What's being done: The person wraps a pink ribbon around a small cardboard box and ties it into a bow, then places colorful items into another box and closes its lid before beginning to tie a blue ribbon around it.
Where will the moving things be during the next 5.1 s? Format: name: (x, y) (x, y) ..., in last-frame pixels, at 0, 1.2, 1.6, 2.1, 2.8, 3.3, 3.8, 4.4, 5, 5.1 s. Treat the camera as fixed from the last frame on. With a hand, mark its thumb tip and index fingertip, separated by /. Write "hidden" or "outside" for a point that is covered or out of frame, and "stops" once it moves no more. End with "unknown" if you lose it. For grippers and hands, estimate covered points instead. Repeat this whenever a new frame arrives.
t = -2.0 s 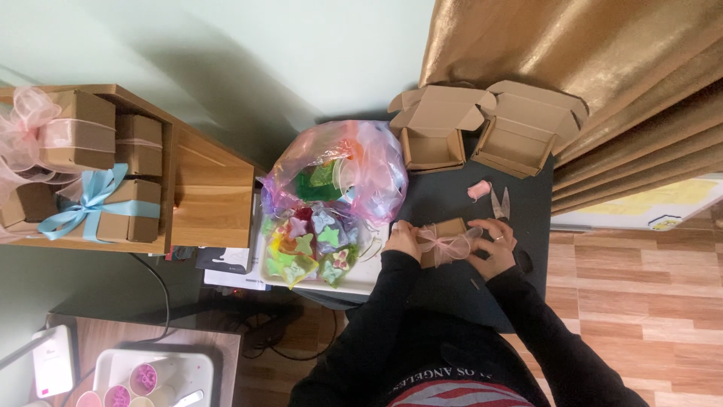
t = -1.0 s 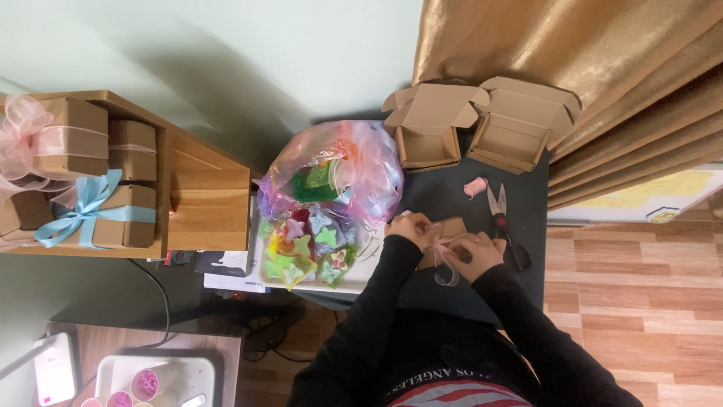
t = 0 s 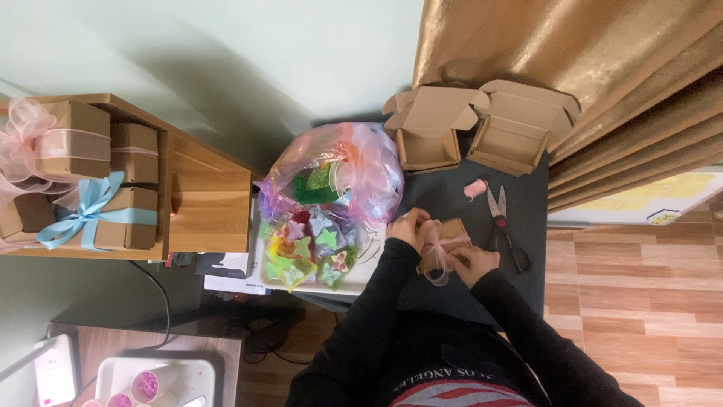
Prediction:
small cardboard gift box with pink bow: (444, 245) (442, 233) (441, 236) (435, 231) (419, 237) (423, 242) (349, 240) (147, 243) (91, 221) (89, 219)
sheer pink ribbon: (436, 244) (439, 230) (436, 233) (425, 229) (409, 235) (404, 243) (316, 247) (53, 262) outside outside
left hand: (431, 223)/(424, 220) (430, 253)/(425, 221) (404, 236)/(404, 222) (393, 236)/(383, 215) (343, 228)/(353, 223) (399, 259)/(390, 247) (329, 306)/(289, 237) (95, 301)/(6, 285) (10, 242)/outside (20, 238)/outside
right hand: (449, 260)/(453, 258) (457, 256)/(458, 208) (459, 259)/(456, 211) (446, 255)/(446, 207) (432, 265)/(434, 214) (431, 271)/(428, 219) (353, 279)/(349, 215) (121, 291)/(93, 242) (50, 270)/(17, 221) (47, 268)/(12, 219)

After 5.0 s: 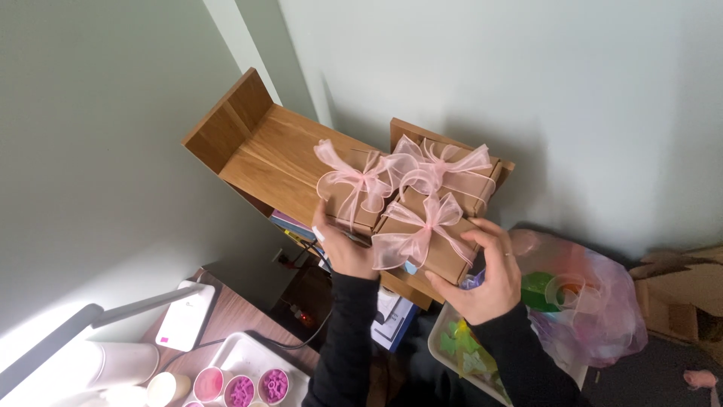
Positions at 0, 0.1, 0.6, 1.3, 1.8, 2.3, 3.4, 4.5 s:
small cardboard gift box with pink bow: (429, 236) (429, 235) (420, 228) (356, 195) stops
sheer pink ribbon: (429, 226) (430, 224) (422, 217) (357, 184) stops
small cardboard gift box with pink bow: (357, 197) (359, 192) (354, 183) (368, 187) stops
cardboard box with hinged lid: outside outside outside outside outside outside (715, 337) (714, 394)
left hand: (374, 221)/(321, 200) (380, 221)/(320, 190) (362, 235)/(322, 180) (366, 236)/(317, 186) (370, 269)/(329, 259) outside (707, 357)/(678, 319) (690, 388)/(671, 360)
right hand: (433, 273)/(466, 235) (432, 271)/(466, 232) (424, 261)/(444, 217) (437, 265)/(486, 213) (500, 283)/(561, 236) outside outside outside

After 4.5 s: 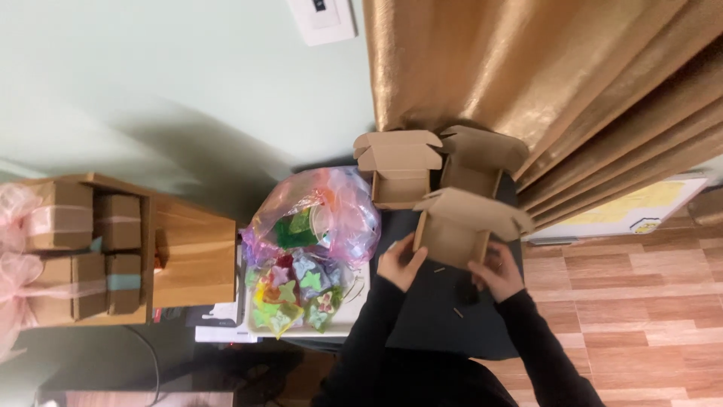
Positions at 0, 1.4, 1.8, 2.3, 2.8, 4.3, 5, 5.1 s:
cardboard box with hinged lid: (458, 233) (405, 270) (405, 270) (407, 270) (416, 268) (408, 260) stops
gray pouch with blue and green stars: hidden (313, 277) (337, 299) (419, 273) (412, 272) (405, 271) stops
red pouch with pastel stars: hidden (283, 275) (283, 275) (283, 275) (283, 275) (265, 287) (325, 296) (342, 289)
left hand: (423, 249)/(413, 232) (309, 292)/(284, 272) (315, 295)/(298, 275) (386, 293)/(376, 270) (394, 296)/(379, 266) (291, 300)/(247, 282) (341, 308)/(331, 273) (358, 298)/(350, 267)
right hand: (472, 264)/(484, 242) (328, 284)/(334, 267) (354, 300)/(351, 286) (433, 275)/(446, 266) (423, 272)/(431, 263) (304, 309)/(298, 296) (348, 303)/(349, 274) (371, 295)/(373, 268)

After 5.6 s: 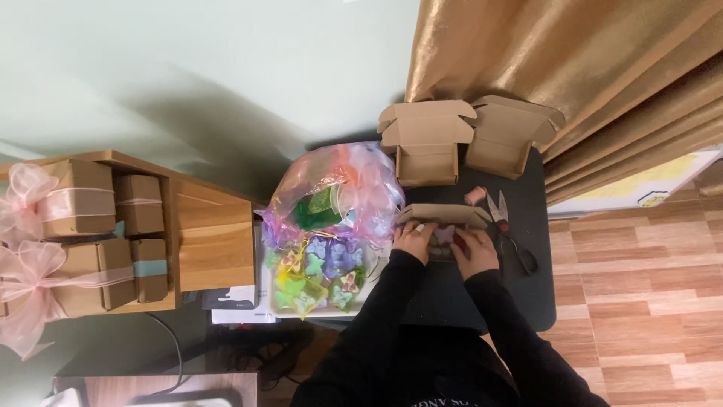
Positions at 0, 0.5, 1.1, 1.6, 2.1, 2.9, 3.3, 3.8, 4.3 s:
cardboard box with hinged lid: (443, 235) (441, 233) (446, 235) (447, 237) (448, 241) (447, 239) (447, 243) (462, 250) (461, 252)
red pouch with pastel stars: (443, 237) (452, 246) (452, 246) (452, 246) (452, 246) (452, 246) (460, 249) (471, 252) hidden
left hand: (424, 243)/(434, 223) (424, 251)/(420, 231) (422, 250)/(410, 234) (427, 243)/(406, 214) (428, 267)/(424, 227) (427, 265)/(421, 227) (432, 258)/(423, 226) (447, 263)/(431, 228) (464, 283)/(419, 224)
right hand: (453, 246)/(458, 230) (474, 241)/(477, 234) (485, 246)/(491, 237) (479, 232)/(482, 217) (474, 253)/(471, 230) (474, 251)/(470, 227) (471, 253)/(471, 230) (482, 284)/(483, 226) (477, 276)/(481, 234)

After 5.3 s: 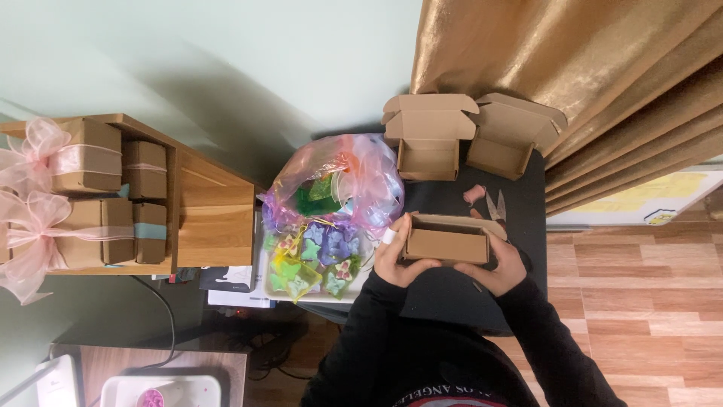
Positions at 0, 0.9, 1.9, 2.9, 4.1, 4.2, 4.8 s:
cardboard box with hinged lid: (447, 241) (442, 242) (448, 241) (445, 246) (459, 255) (459, 255) (447, 256)
left hand: (439, 266)/(407, 212) (433, 261)/(403, 218) (439, 262)/(413, 225) (425, 242)/(401, 205) (415, 235)/(417, 213) (414, 233)/(417, 212) (400, 227)/(408, 216)
right hand: (457, 268)/(467, 223) (476, 246)/(476, 210) (482, 224)/(479, 220) (463, 254)/(488, 207) (482, 260)/(492, 218) (481, 259)/(492, 218) (466, 264)/(473, 221)

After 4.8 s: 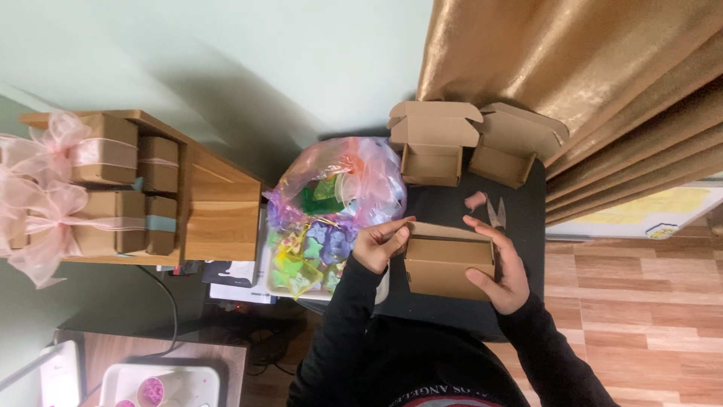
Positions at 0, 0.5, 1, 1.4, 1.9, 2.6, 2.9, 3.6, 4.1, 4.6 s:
cardboard box with hinged lid: (450, 261) (422, 255) (404, 251) (412, 242) (440, 236) (443, 238) (442, 238) (435, 245) (439, 233) (426, 244)
left hand: (404, 231)/(411, 221) (381, 224)/(381, 206) (374, 221)/(374, 211) (377, 211)/(379, 197) (412, 248)/(403, 198) (418, 247)/(405, 219) (416, 248)/(407, 219) (412, 248)/(402, 215) (420, 258)/(406, 245) (414, 237)/(391, 208)
right hand: (468, 270)/(476, 229) (438, 268)/(453, 227) (408, 271)/(416, 235) (420, 261)/(442, 222) (462, 251)/(484, 210) (466, 251)/(484, 211) (465, 252)/(481, 212) (458, 252)/(468, 224) (497, 228)/(472, 202) (445, 260)/(461, 211)

